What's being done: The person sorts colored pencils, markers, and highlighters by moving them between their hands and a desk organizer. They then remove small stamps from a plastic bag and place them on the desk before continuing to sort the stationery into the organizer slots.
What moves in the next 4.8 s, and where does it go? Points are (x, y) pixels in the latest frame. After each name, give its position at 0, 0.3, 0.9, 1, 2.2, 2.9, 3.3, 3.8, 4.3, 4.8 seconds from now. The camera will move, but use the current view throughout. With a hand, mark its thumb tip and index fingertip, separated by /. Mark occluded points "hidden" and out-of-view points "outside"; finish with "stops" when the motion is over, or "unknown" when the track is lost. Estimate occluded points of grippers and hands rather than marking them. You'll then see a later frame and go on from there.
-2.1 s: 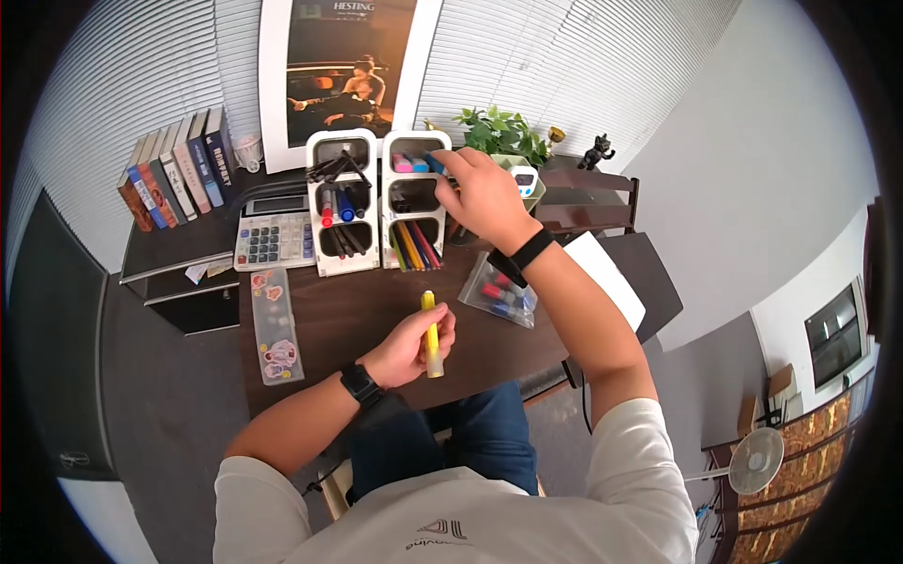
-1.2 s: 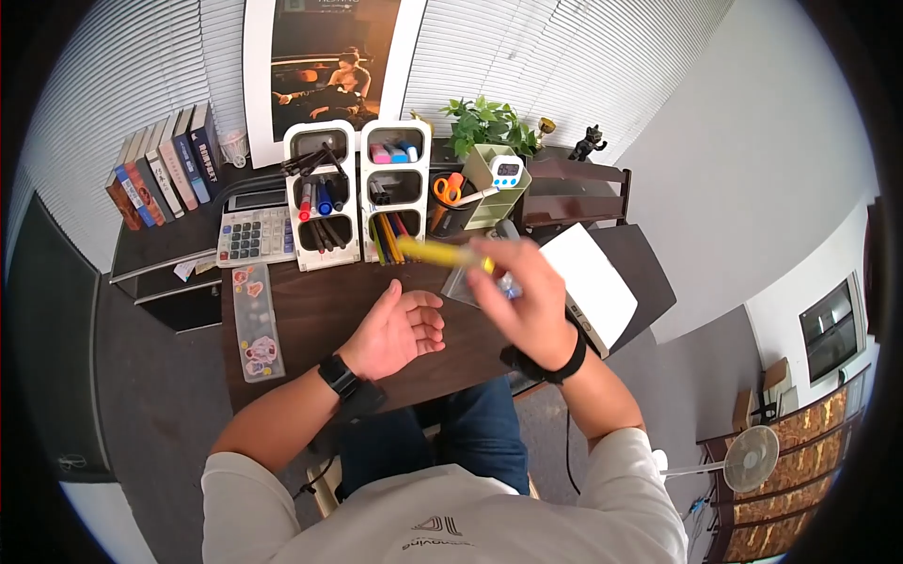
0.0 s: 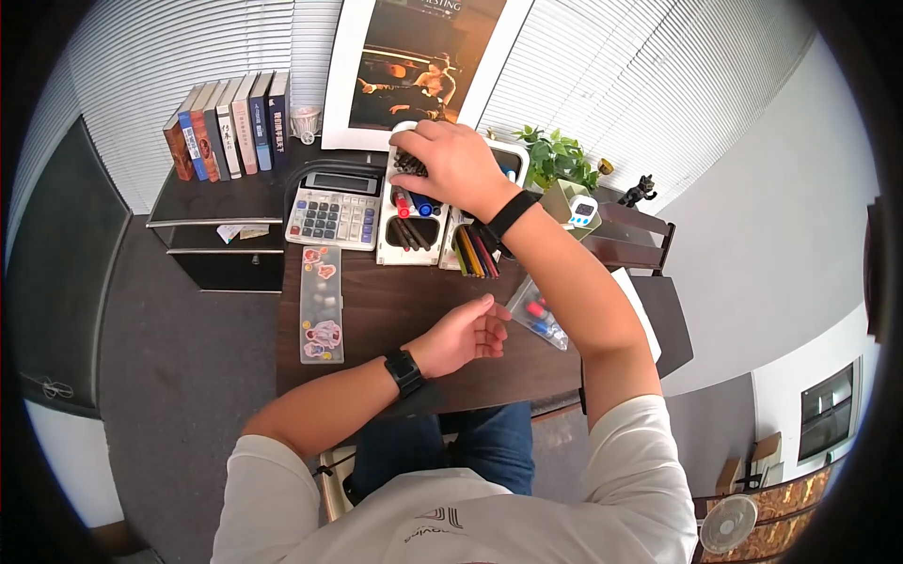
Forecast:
bunch of thin dark pens: (409, 162) (411, 163) (497, 330) (493, 326) (560, 338) (532, 357) (534, 370) (467, 342) (424, 344) (409, 349)
left hand: (483, 294)/(508, 318) (484, 294)/(508, 318) (501, 316)/(517, 309) (491, 306)/(502, 318) (394, 204)/(376, 204) (511, 381)/(510, 343) (550, 363)/(548, 354) (472, 335)/(470, 329) (425, 334)/(443, 325) (401, 329)/(423, 324)
right hand: (399, 180)/(400, 145) (401, 169)/(405, 156) (521, 345)/(524, 337) (505, 356)/(512, 341) (529, 351)/(523, 337) (514, 369)/(515, 351) (500, 377)/(513, 348) (495, 374)/(500, 357) (456, 386)/(461, 372) (482, 366)/(491, 358)

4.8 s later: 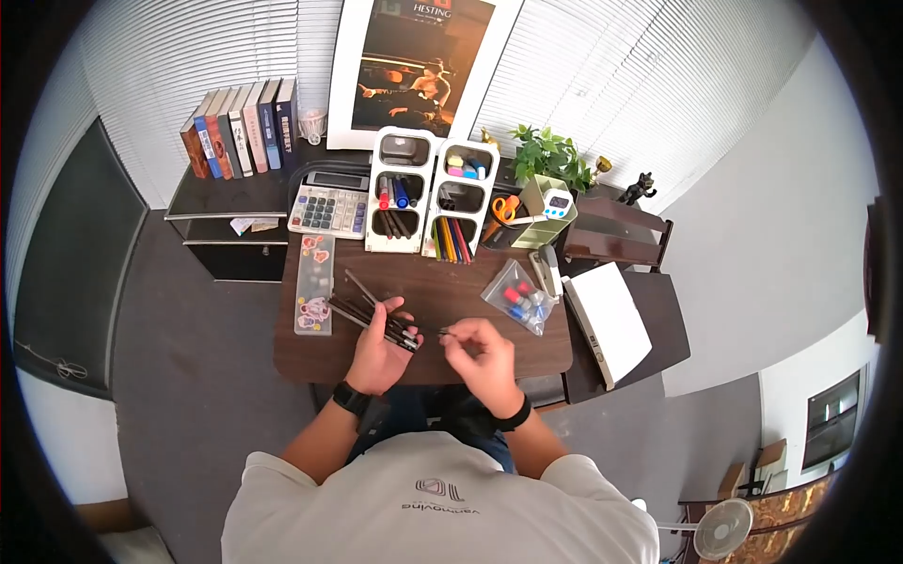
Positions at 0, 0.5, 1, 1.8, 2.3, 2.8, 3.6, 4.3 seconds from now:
right hand: (446, 339)/(453, 332) (422, 164)/(425, 156) (420, 228)/(421, 205) (429, 345)/(432, 334) (462, 193)/(466, 183) (414, 250)/(413, 238) (489, 227)/(493, 210) (423, 355)/(425, 348)

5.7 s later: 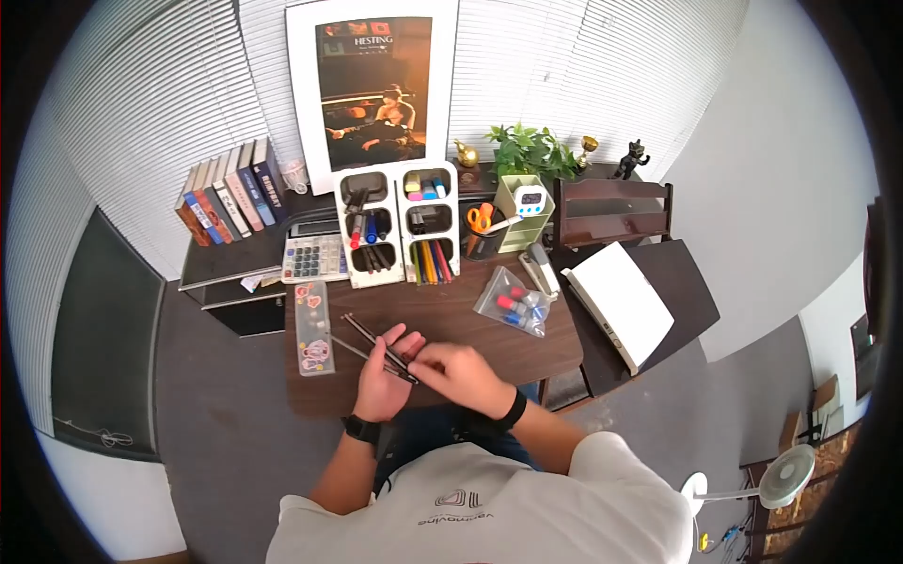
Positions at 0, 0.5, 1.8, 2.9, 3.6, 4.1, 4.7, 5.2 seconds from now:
bunch of thin dark pens: (375, 350) (377, 352) (390, 345) (362, 200) stops
right hand: (415, 369)/(419, 362) (449, 321)/(446, 306) (464, 294)/(464, 278) (440, 352)/(440, 337) (390, 241)/(391, 218) (428, 361)/(423, 346) (349, 193)/(345, 182) (360, 259)/(337, 242)

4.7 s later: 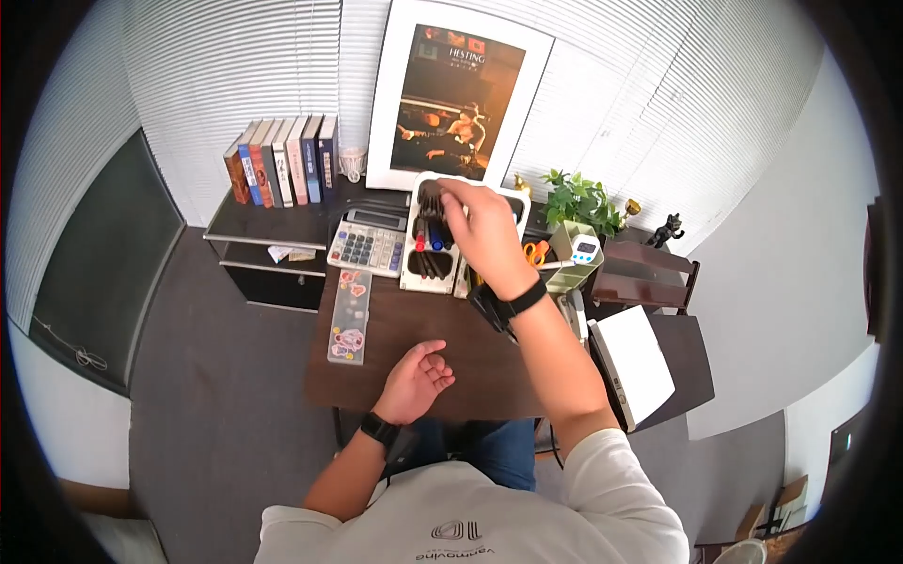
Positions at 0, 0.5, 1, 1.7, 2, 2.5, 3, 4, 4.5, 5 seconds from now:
red and white marker: (420, 238) (420, 238) (433, 237) (450, 340) (484, 348) (473, 356) (508, 344) (507, 352) (498, 354) (498, 352)
blue marker: (436, 238) hidden hidden (442, 357) (473, 358) (462, 356) (497, 349) (498, 356) (489, 358) (489, 358)
white marker with green end: hidden hidden hidden (436, 336) (477, 346) (487, 344) (497, 342) (494, 358) (471, 341) (442, 236)
black marker: hidden hidden hidden (433, 361) (470, 367) (473, 371) (484, 376) hidden hidden hidden
left hand: (419, 347)/(441, 346) (421, 347)/(441, 344) (420, 344)/(440, 344) (462, 352)/(464, 341) (495, 364)/(492, 347) (492, 377)/(489, 329) (492, 380)/(491, 354) (481, 338)/(483, 335) (455, 371)/(456, 376) (433, 246)/(444, 257)
right hand: (449, 197)/(447, 185) (425, 261)/(408, 239) (442, 266)/(438, 254) (472, 386)/(481, 364) (490, 378)/(499, 356) (483, 392)/(490, 365) (500, 371)/(503, 366) (498, 375)/(500, 374) stops

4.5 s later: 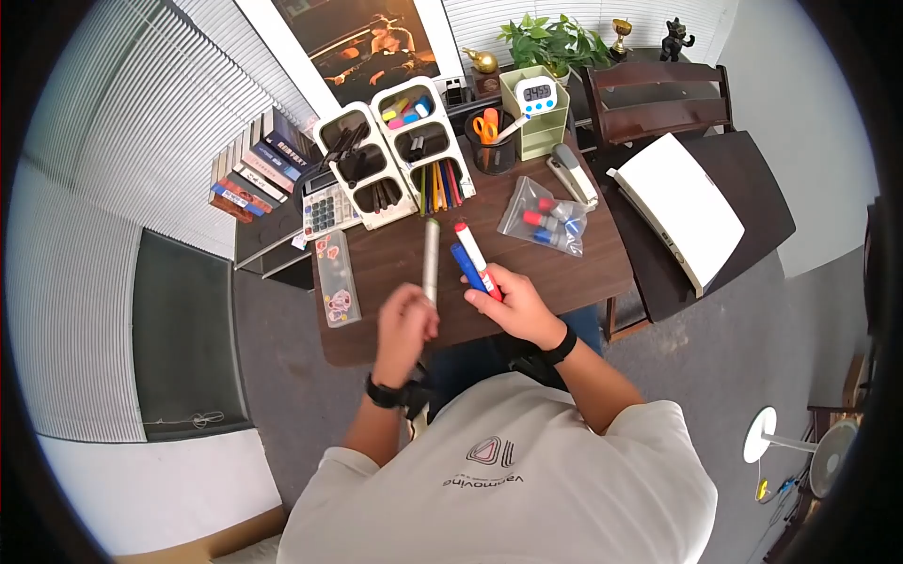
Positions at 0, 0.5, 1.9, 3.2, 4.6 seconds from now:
red and white marker: (477, 259) (477, 257) (475, 256) (376, 169) (376, 169)
blue marker: (468, 268) (468, 266) (365, 169) stops
white marker with green end: (430, 261) (359, 170) hidden hidden hidden
bunch of brown pencils: (380, 196) (380, 196) (380, 196) (380, 196) (477, 280)
left hand: (423, 301)/(428, 305) (354, 186)/(376, 187) (407, 243)/(420, 241) (387, 216)/(382, 206) (457, 300)/(464, 292)

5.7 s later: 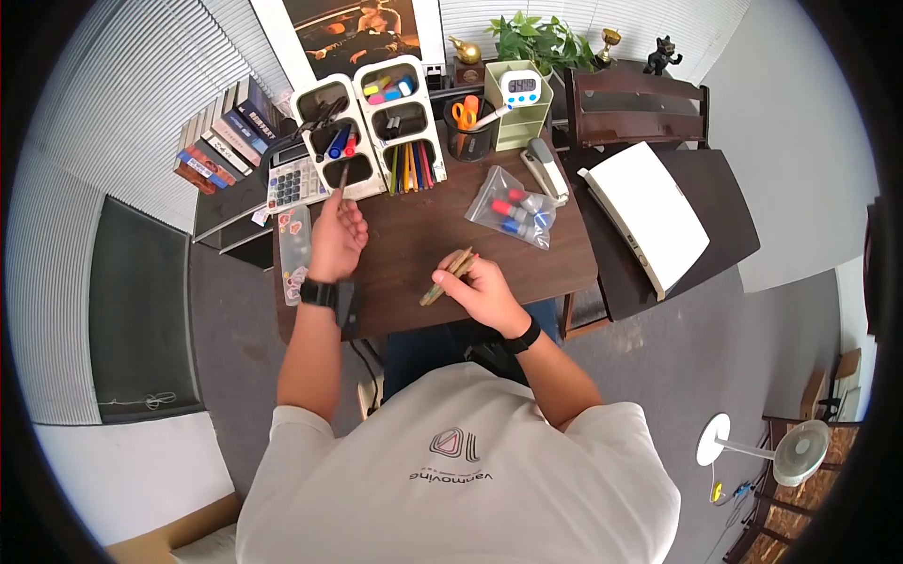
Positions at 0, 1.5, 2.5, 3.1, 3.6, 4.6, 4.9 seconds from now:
bunch of brown pencils: (449, 276) (455, 273) (345, 174) stops
bunch of colored pencils: (411, 168) (411, 168) (411, 168) (415, 179) (416, 267) (409, 289) (407, 275)
dark colored pencil: hidden hidden hidden hidden (423, 232) (494, 293) hidden
left hand: (334, 190)/(351, 205) (336, 195)/(358, 198) (361, 179)/(398, 196) (418, 186)/(428, 192) (421, 285)/(440, 292) (427, 315)/(433, 323) (431, 302)/(439, 300)
right hand: (436, 276)/(439, 279) (440, 269)/(435, 274) (443, 268)/(430, 263) (450, 264)/(435, 262) (429, 274)/(432, 265) (502, 314)/(494, 307) (716, 486)/(721, 470)

